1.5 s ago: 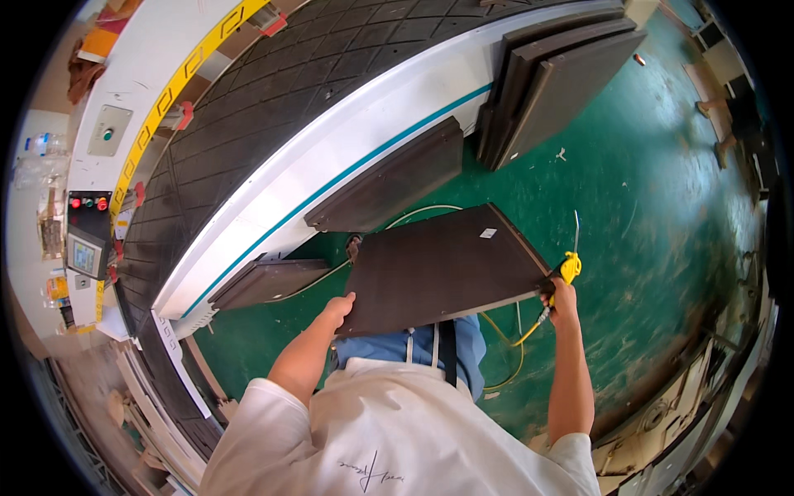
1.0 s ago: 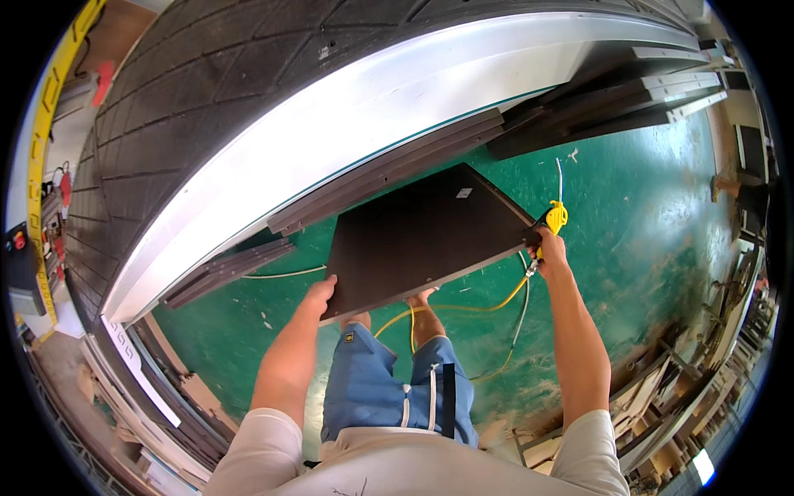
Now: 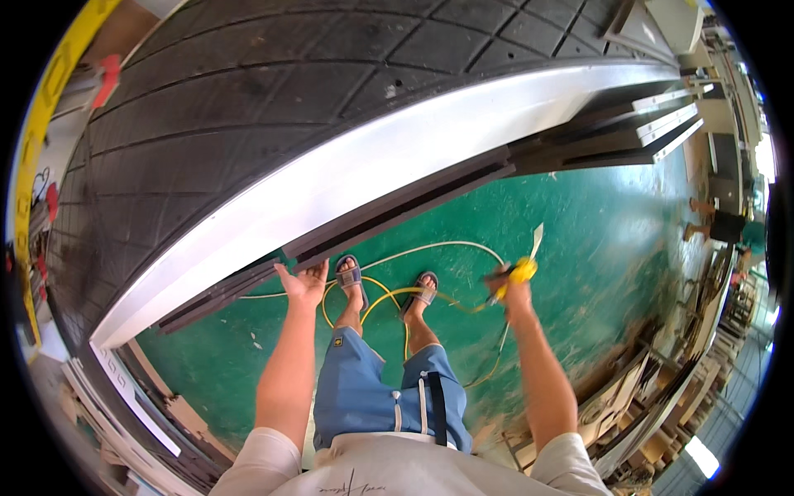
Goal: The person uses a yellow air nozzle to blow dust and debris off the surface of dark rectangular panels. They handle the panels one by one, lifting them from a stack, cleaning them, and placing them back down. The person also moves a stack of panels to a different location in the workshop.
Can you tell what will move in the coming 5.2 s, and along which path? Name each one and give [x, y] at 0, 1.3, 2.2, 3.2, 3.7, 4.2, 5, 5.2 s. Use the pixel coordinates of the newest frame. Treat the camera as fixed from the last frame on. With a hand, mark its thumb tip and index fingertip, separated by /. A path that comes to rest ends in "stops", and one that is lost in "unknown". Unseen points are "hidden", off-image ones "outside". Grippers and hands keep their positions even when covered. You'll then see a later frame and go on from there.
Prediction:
yellow air nozzle gun: [522, 270] [369, 373] [437, 321] [227, 448] [93, 356] [103, 433] [99, 431] [120, 446]
yellow air hose: [409, 291] [427, 406] [468, 385] [239, 454] [308, 486] [240, 489] [166, 463] [188, 468]
left hand: [274, 266]/[311, 256] [352, 428]/[349, 420] [292, 424]/[293, 417] [266, 435]/[263, 420] outside outside [247, 495]/[248, 488] [259, 487]/[259, 482]
right hand: [501, 271]/[499, 266] [377, 381]/[383, 372] [431, 331]/[437, 332] [238, 458]/[242, 456] [118, 367]/[121, 362] [123, 436]/[124, 434] [114, 439]/[113, 434] [132, 453]/[132, 449]

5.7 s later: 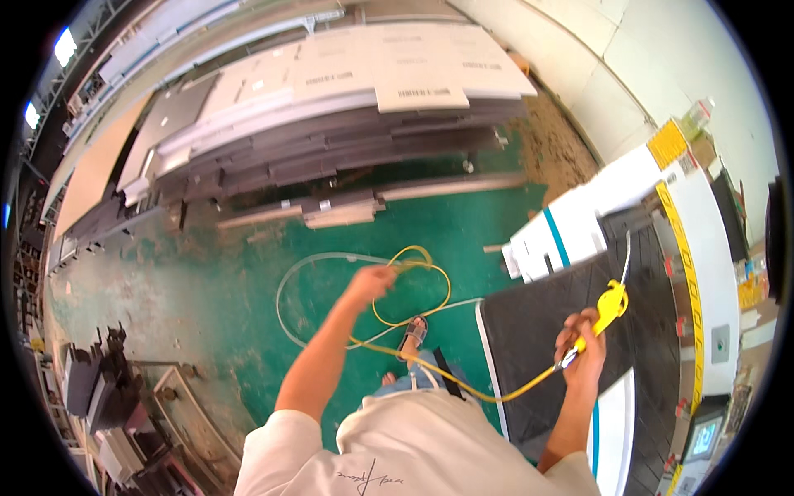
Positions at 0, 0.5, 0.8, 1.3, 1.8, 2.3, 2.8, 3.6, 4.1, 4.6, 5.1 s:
yellow air nozzle gun: [610, 304] [491, 243] [462, 218] [425, 172] [347, 134] [275, 125] [260, 137] [310, 192] [369, 357] [449, 470] outside
dark panel with drilled holes: [186, 109] [186, 109] [186, 109] [186, 109] [186, 109] [187, 103] [195, 108] [252, 127] [375, 226] [496, 318] [585, 364]
yellow air hose: [428, 366] [407, 252] [390, 190] [376, 168] [326, 147] [282, 116] [260, 159] [340, 174] [316, 352] [418, 405] [377, 432]
left hand: [394, 277]/[398, 273] [405, 254]/[404, 253] [342, 255]/[343, 251] [343, 208]/[343, 208] [245, 188]/[247, 190] [203, 130]/[208, 138] [234, 134]/[237, 147] [219, 156]/[228, 165] [353, 170]/[359, 184] [451, 259]/[453, 276] [483, 373]/[506, 373]
right hand: [588, 319]/[582, 311] [482, 257]/[482, 259] [465, 226]/[453, 229] [433, 176]/[414, 182] [354, 133]/[346, 145] [271, 122]/[274, 138] [258, 140]/[261, 138] [297, 199]/[301, 202] [354, 345]/[355, 342] [450, 446]/[453, 446] outside/[417, 487]

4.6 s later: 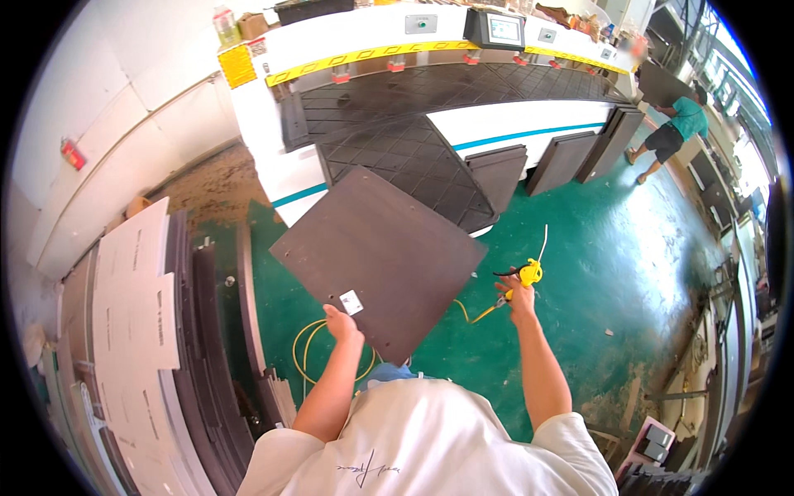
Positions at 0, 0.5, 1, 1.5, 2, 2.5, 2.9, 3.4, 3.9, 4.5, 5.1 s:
yellow air nozzle gun: [530, 273] [563, 285] [505, 228] [488, 234] [527, 182] [467, 144] [441, 128] [402, 155] [396, 168] [514, 202] [535, 235]
dark panel with drilled holes: [376, 258] [421, 152] [448, 139] [450, 150] [442, 143] [418, 139] [408, 143] [410, 141] [417, 137] [438, 138] [460, 147]
yellow air hose: [469, 317] [503, 348] [417, 275] [446, 242] [539, 236] [517, 201] [486, 175] [337, 272] [346, 263] [525, 236] [521, 255]
left hand: [322, 305]/[337, 302] [430, 263]/[428, 242] [434, 243]/[424, 218] [416, 260]/[392, 235] [417, 264]/[391, 238] [419, 262]/[395, 240] [421, 260]/[399, 241] [421, 261]/[399, 242] [420, 258]/[398, 237] [427, 259]/[408, 230] [428, 270]/[427, 236]
right hand: [505, 279]/[505, 276] [564, 298]/[551, 296] [510, 240]/[509, 248] [506, 231]/[504, 240] [535, 184]/[540, 195] [468, 150]/[464, 153] [446, 126]/[445, 131] [407, 159]/[406, 163] [406, 174]/[401, 178] [520, 213]/[512, 219] [550, 236]/[542, 247]

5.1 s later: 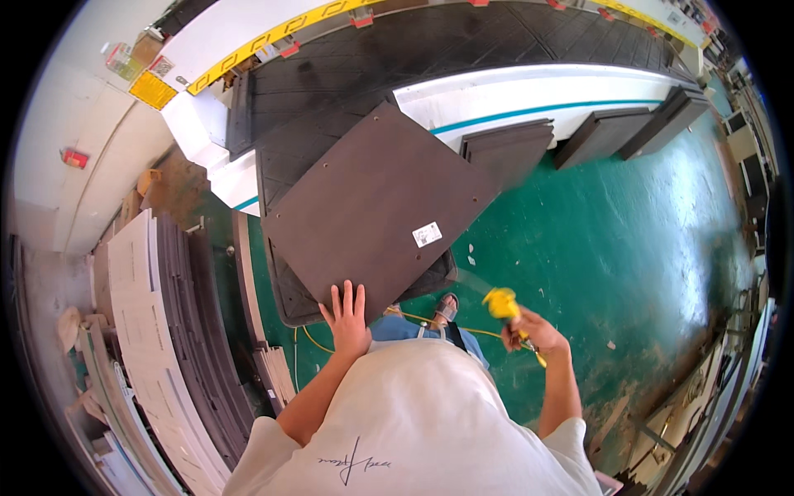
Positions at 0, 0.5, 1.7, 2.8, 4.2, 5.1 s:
yellow air nozzle gun: [501, 304] [355, 283] [370, 128] [417, 195] [402, 216] [322, 335]
dark panel with drilled holes: [376, 208] [295, 133] [294, 126] [290, 128] [374, 222] [374, 219]
yellow air hose: [471, 330] [310, 370] [426, 284] [447, 301] [378, 312] [273, 306]
left hand: [359, 324]/[360, 288] [201, 207]/[194, 188] [201, 134]/[185, 152] [202, 135]/[184, 151] [357, 325]/[348, 294] [334, 336]/[326, 339]
right hand: [519, 314]/[507, 320] [374, 314]/[356, 276] [380, 152]/[380, 168] [411, 218]/[413, 223] [375, 249]/[375, 229] outside

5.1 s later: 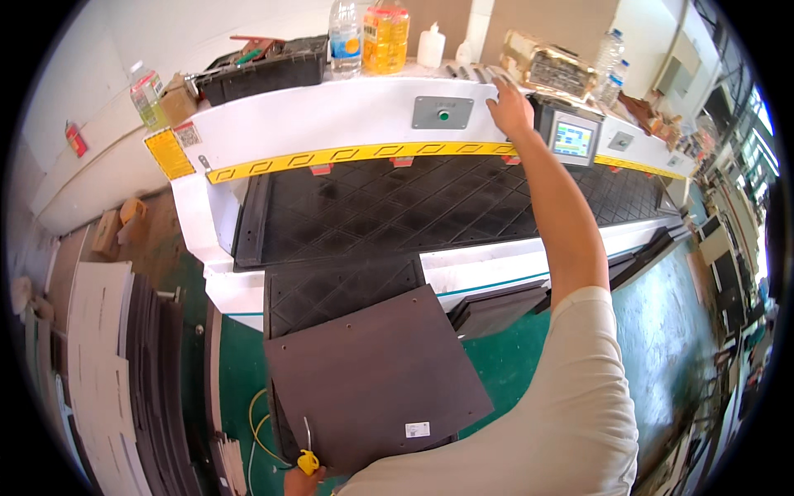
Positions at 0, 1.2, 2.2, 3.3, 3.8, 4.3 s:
yellow air nozzle gun: [308, 463] [259, 413] [249, 418] [261, 412] [269, 408] [275, 403]
yellow air hose: [258, 428] [251, 395] [255, 391] [251, 393] [240, 413] [239, 415]
small metal scraper blade: hidden [293, 347] [324, 328] [288, 333] [284, 331] [281, 329]
left hand: [322, 467]/[311, 466] [266, 410]/[269, 423] [258, 413]/[259, 425] [269, 410]/[270, 422] [276, 408]/[278, 416] [281, 406]/[282, 413]
right hand: [489, 103]/[496, 83] [298, 352]/[299, 350] [335, 332]/[334, 329] [297, 331]/[299, 332] [351, 305]/[354, 305] [285, 331]/[287, 328]

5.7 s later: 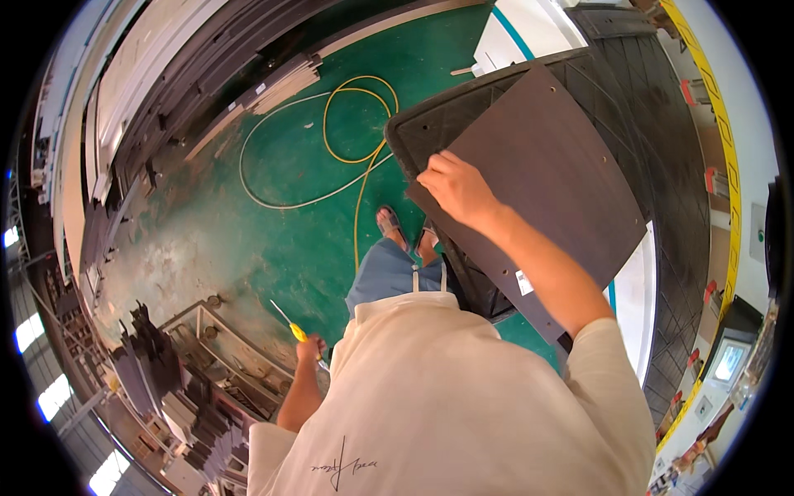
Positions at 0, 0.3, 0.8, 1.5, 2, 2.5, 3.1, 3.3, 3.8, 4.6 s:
yellow air nozzle gun: [298, 332] [335, 341] [353, 340] [393, 372] [396, 342] [424, 315] [485, 334] [562, 288] [546, 109] [387, 228]
dark panel with drilled holes: [536, 186] [536, 186] [536, 186] [536, 186] [536, 186] [536, 186] [536, 186] [536, 186] [533, 201] [539, 204]
yellow air hose: [366, 167] [384, 193] [389, 227] [421, 268] [434, 348] [450, 363] [434, 243] [461, 262] [418, 229] [376, 131]
small metal scraper blade: [416, 181] [428, 193] [447, 212] [544, 328] [640, 195] [610, 250] [557, 322] [563, 305] [573, 296] [559, 326]
left hand: [315, 333]/[317, 336] [352, 340]/[355, 336] [366, 343]/[368, 340] [407, 375]/[408, 376] [406, 345]/[400, 331] [443, 323]/[424, 306] [480, 343]/[458, 332] [557, 301]/[534, 284] [544, 130]/[502, 119] [380, 249]/[356, 222]
right hand: [430, 185]/[430, 186] [458, 229]/[458, 229] [457, 211]/[460, 209] [550, 333]/[551, 331] [641, 202]/[642, 203] [598, 270]/[600, 272] [554, 329]/[555, 327] [560, 313]/[560, 311] [571, 301]/[570, 298] [555, 329]/[551, 328]

